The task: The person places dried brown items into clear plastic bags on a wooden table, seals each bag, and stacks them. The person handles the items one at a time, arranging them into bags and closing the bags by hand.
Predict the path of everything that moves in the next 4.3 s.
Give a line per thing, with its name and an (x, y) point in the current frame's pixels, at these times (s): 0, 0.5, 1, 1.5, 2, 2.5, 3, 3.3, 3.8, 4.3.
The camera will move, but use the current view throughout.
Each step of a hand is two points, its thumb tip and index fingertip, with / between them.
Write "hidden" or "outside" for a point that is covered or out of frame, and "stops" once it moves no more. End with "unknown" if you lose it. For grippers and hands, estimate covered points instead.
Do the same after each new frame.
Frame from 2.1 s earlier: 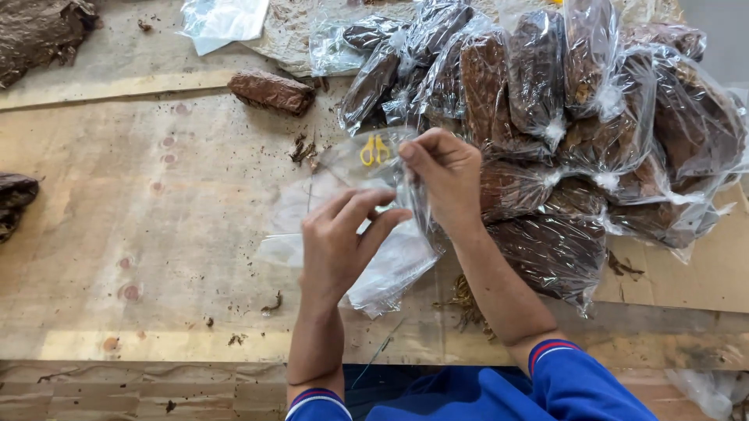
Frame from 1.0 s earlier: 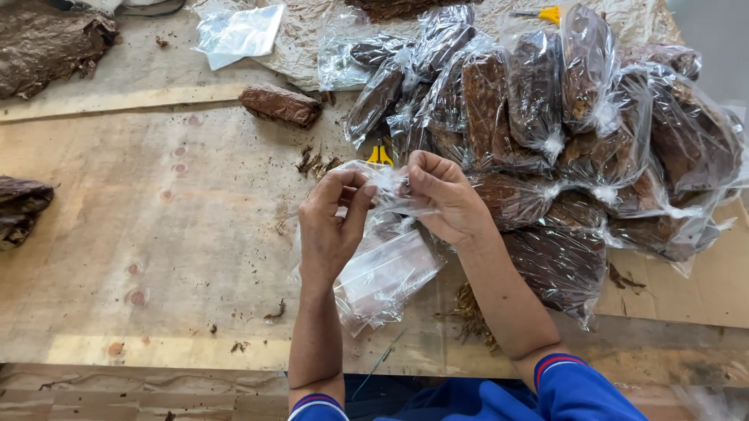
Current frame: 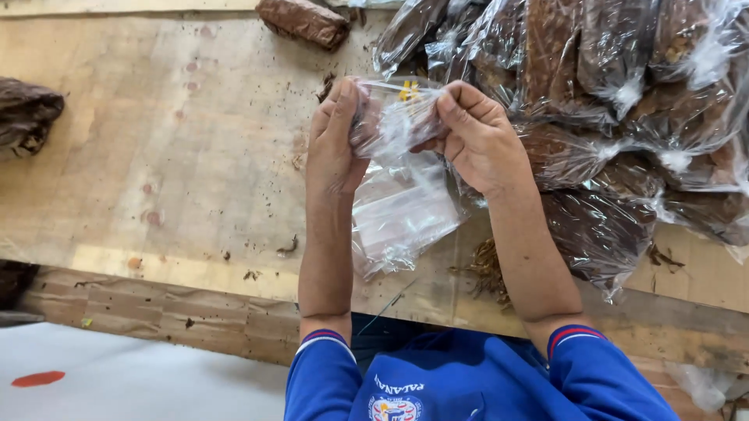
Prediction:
clear plastic bag: (396, 122) (456, 134) (431, 121) (438, 119) (437, 110) (438, 121) (419, 105) (453, 91) (443, 88) (528, 23)
rolled bundle of dried brown leaves: (302, 20) (302, 20) (302, 20) (302, 20) (302, 20) (302, 20) (302, 20) (307, 17) (313, 13) (317, 11)
left hand: (349, 84)/(363, 99) (423, 100)/(420, 101) (389, 89)/(398, 101) (409, 117)/(412, 94) (413, 122)/(406, 91) (415, 120)/(415, 105) (402, 102)/(404, 90) (440, 120)/(444, 116) (319, 49)/(328, 48) (312, 9)/(312, 48)
right hand: (445, 96)/(436, 102) (494, 71)/(481, 86) (454, 121)/(468, 86) (460, 109)/(461, 120) (469, 88)/(473, 93) (474, 104)/(484, 82) (423, 141)/(421, 126) (433, 110)/(449, 54) (482, 93)/(479, 63) (544, 42)/(573, 6)

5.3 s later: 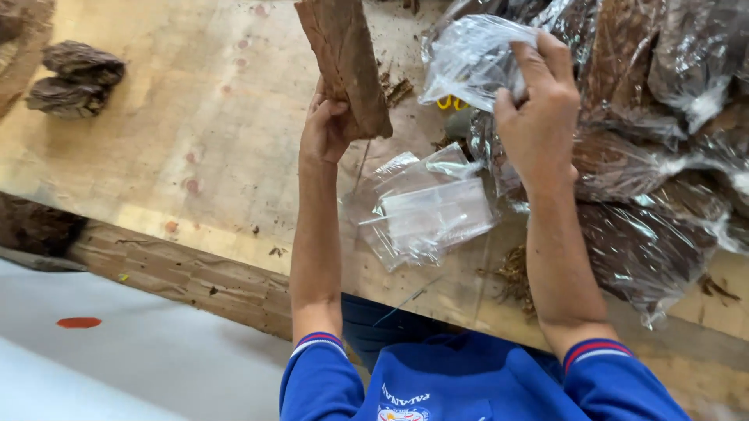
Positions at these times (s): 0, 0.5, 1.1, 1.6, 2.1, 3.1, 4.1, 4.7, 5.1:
clear plastic bag: (474, 61) (454, 60) (438, 70) (411, 78) (398, 77) (402, 66) (387, 93) (379, 107) (410, 112)
rolled bundle of dried brown leaves: (345, 64) (384, 124) (383, 131) (383, 133) (386, 118) (379, 115) (372, 99) (368, 106) (401, 110)
left hand: (346, 103)/(341, 61) (358, 155)/(364, 115) (378, 154)/(383, 117) (383, 156)/(381, 112) (386, 146)/(380, 109) (425, 169)/(392, 116) (386, 129)/(360, 111) (363, 136)/(358, 124) (385, 150)/(377, 133)
right hand: (510, 86)/(523, 33) (473, 105)/(477, 54) (453, 119)/(432, 87) (404, 134)/(395, 121) (419, 130)/(420, 126) (415, 125)/(423, 93) (405, 131)/(417, 133) (393, 185)/(401, 182) (419, 131)/(421, 123)

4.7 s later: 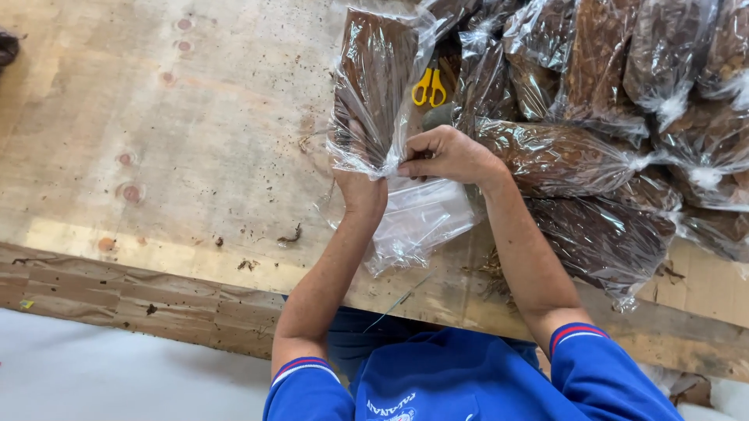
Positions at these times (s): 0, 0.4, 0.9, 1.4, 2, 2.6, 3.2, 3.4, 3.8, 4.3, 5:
clear plastic bag: (377, 94) (415, 99) (486, 79) (473, 78) (335, 144) (408, 190) (433, 123) (428, 139) (412, 160) (419, 152) (420, 141)
rolled bundle of dried brown leaves: (374, 91) (415, 96) (492, 76) (491, 81) (333, 163) (391, 213) (412, 136) (418, 148) (406, 168) (400, 158) (401, 150)
left hand: (357, 126)/(350, 112) (387, 140)/(377, 121) (406, 144)/(366, 98) (414, 168)/(421, 109) (310, 144)/(310, 127) (409, 181)/(408, 177) (402, 169)/(372, 115) (402, 171)/(386, 132) (398, 168)/(390, 138) (442, 182)/(415, 121) (431, 189)/(412, 115)
right hand: (395, 178)/(402, 174) (429, 119)/(426, 111) (494, 78)/(503, 57) (515, 79)/(495, 56) (380, 171)/(422, 66) (384, 195)/(368, 165) (442, 108)/(430, 103) (490, 83)/(453, 87) (481, 83)/(469, 107) (476, 101)/(444, 120) (459, 98)/(435, 100)

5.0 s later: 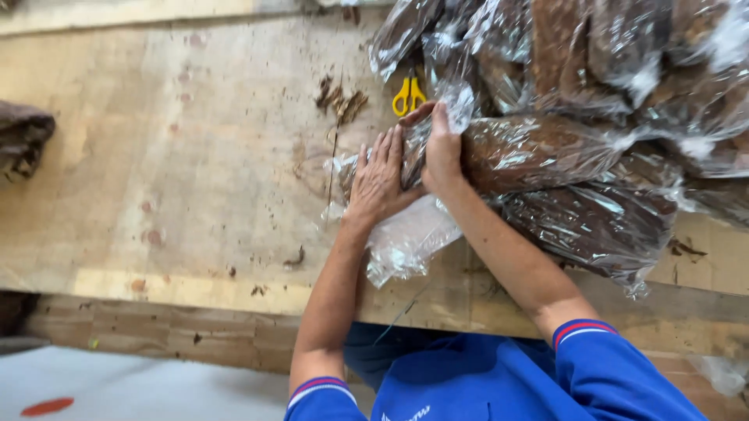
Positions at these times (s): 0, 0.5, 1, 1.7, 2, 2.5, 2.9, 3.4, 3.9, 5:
clear plastic bag: (410, 152) (403, 154) (409, 153) (408, 154) (409, 154) (401, 163) (404, 170) (428, 185) (432, 214) (372, 178)
rolled bundle of dried brown leaves: (392, 164) (385, 177) (388, 183) (389, 188) (390, 188) (391, 173) (398, 177) (429, 194) (441, 218) hidden
left hand: (429, 197)/(399, 128) (397, 193)/(371, 165) (403, 192)/(372, 177) (402, 191)/(377, 179) (404, 189)/(378, 178) (392, 186)/(366, 177) (329, 161)/(309, 131) (459, 158)/(449, 133) (381, 150)/(377, 128) (342, 159)/(352, 176)
right hand: (440, 105)/(416, 111) (404, 120)/(384, 141) (414, 121)/(396, 145) (412, 122)/(394, 147) (413, 120)/(396, 144) (441, 92)/(424, 115) (446, 94)/(427, 116) (402, 154)/(400, 161) (403, 179)/(392, 153) (397, 176)/(395, 172)

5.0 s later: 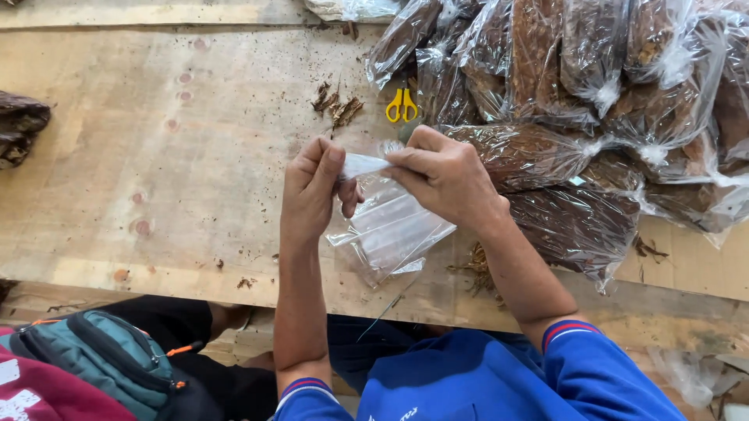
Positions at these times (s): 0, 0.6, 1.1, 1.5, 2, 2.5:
clear plastic bag: (365, 167) (327, 192) (407, 189) (385, 174) (379, 152) (369, 156)
rolled bundle of dried brown leaves: hidden (309, 194) (407, 196) (384, 181) (379, 166) (367, 170)
left hand: (339, 149)/(347, 165) (409, 187)/(407, 168) (391, 160)/(392, 154) (371, 140)/(367, 125) (378, 146)/(372, 127) (359, 142)/(356, 134)
right hand: (388, 166)/(386, 163) (406, 193)/(400, 195) (403, 175)/(400, 165) (385, 127)/(380, 126) (380, 130)/(372, 121) (366, 142)/(365, 135)

